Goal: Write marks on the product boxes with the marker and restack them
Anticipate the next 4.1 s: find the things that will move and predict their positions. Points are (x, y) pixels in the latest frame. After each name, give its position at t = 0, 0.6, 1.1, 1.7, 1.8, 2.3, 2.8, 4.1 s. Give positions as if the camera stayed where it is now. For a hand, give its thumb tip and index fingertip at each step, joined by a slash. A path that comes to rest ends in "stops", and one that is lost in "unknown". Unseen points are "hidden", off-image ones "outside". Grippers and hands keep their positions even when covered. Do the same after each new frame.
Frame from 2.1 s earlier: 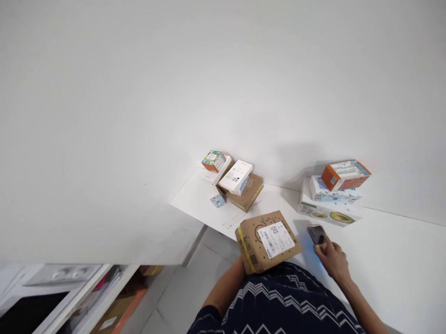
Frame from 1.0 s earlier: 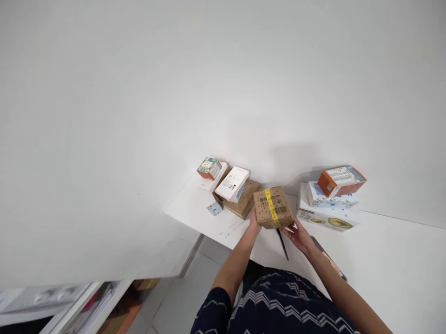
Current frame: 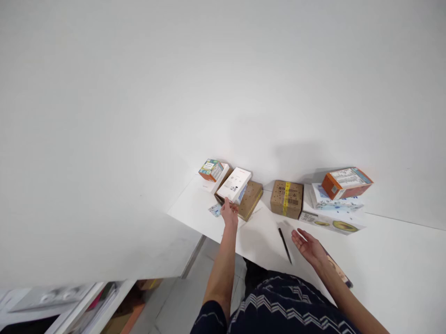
white power bank box: (235, 185) (260, 203) (267, 233) (273, 219) (273, 218) (270, 217) (270, 217) (295, 220)
left hand: (225, 197)/(228, 203) (236, 206)/(234, 204) (245, 204)/(247, 203) (265, 218)/(252, 202) (265, 218)/(252, 201) (263, 218)/(250, 203) (263, 219)/(249, 203) (273, 224)/(271, 217)
right hand: (300, 233)/(300, 230) (299, 228)/(294, 227) (290, 245)/(281, 228) (291, 237)/(288, 219) (291, 237)/(288, 218) (290, 235)/(288, 217) (291, 235)/(290, 219) (324, 226)/(294, 216)

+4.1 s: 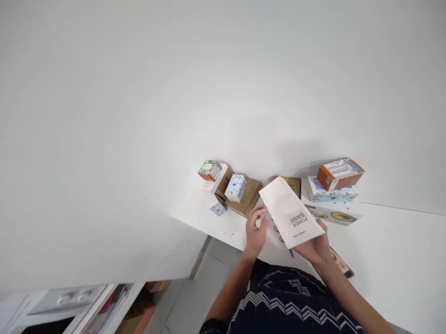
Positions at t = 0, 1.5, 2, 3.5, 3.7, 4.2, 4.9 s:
white power bank box: (291, 212) (279, 210) (281, 201) (263, 211) (261, 211) (277, 217) (282, 220)
black marker pen: (291, 252) (291, 252) (291, 252) (284, 237) (282, 237) (335, 237) (307, 229)
left hand: (269, 216)/(267, 211) (256, 210)/(260, 211) (247, 210)/(251, 205) (263, 220)/(254, 207) (263, 220)/(255, 208) (274, 227)/(270, 213) (280, 231)/(276, 216)
right hand: (317, 215)/(290, 208) (289, 220)/(289, 201) (302, 212)/(312, 194) (281, 243)/(282, 240) (282, 237)/(281, 235) (303, 224)/(298, 221) (289, 225)/(286, 227)

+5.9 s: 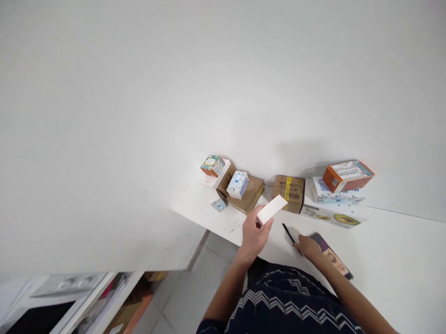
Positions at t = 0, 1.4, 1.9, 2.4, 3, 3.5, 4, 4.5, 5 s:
smartphone with purple picture case: (331, 256) (286, 254) (289, 251) (293, 248) (333, 255) (333, 258) (335, 262) (344, 265) (344, 265)
white power bank box: (272, 210) (284, 213) (284, 209) (285, 206) (269, 198) (282, 186) stops
white and blue floral tissue pack: (238, 185) (238, 185) (238, 185) (238, 185) (238, 185) (238, 185) (238, 183) (236, 194) (269, 213)
left hand: (269, 220)/(264, 208) (282, 232)/(273, 213) unknown
right hand: (297, 243)/(300, 243) (290, 230)/(269, 240) (292, 227)/(271, 234) (296, 226)/(272, 230) (324, 253)/(329, 243) (326, 259)/(334, 250) (324, 251)/(328, 243) (307, 239)/(306, 232) (293, 223)/(291, 204)

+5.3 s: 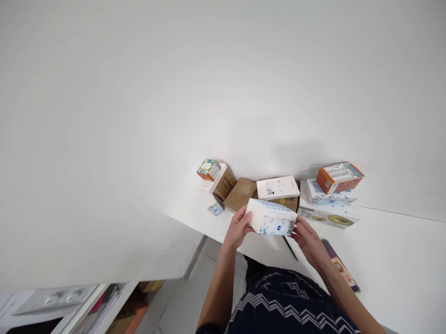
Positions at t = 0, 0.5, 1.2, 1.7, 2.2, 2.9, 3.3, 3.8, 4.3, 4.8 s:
left hand: (252, 213)/(254, 204) (258, 216)/(256, 201) (259, 218)/(252, 201) (255, 212)/(252, 206) (252, 211)/(254, 210) (265, 229)/(252, 201) (270, 231)/(257, 202) (278, 237)/(267, 210) (268, 225)/(265, 213) (254, 218)/(260, 214)
right hand: (298, 222)/(291, 214) (299, 221)/(291, 217) (300, 223)/(291, 216) (291, 229)/(289, 226) (297, 224)/(290, 221) (299, 223)/(294, 224) (294, 228)/(290, 215) (288, 233)/(284, 213) (284, 227)/(285, 225) (287, 245)/(289, 242)

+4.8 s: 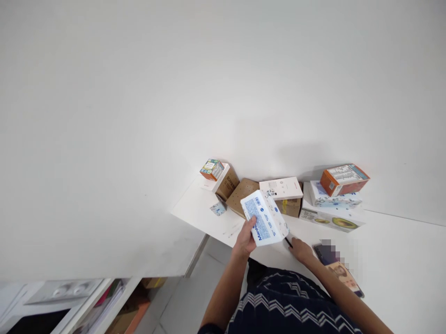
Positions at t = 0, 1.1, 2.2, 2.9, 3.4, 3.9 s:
black marker pen: (289, 243) (347, 245) (319, 239) (324, 220) (298, 242) (295, 246)
white and blue floral tissue pack: (264, 218) (275, 218) (278, 221) (265, 211) stops
left hand: (256, 218)/(262, 214) (279, 234)/(260, 208) (282, 239)/(264, 209) (268, 225)/(250, 205) stops
right hand: (289, 246)/(290, 243) (302, 232)/(299, 228) (288, 230)/(284, 233) (302, 218)/(296, 223) (300, 251)/(302, 250) (325, 263)/(330, 253)

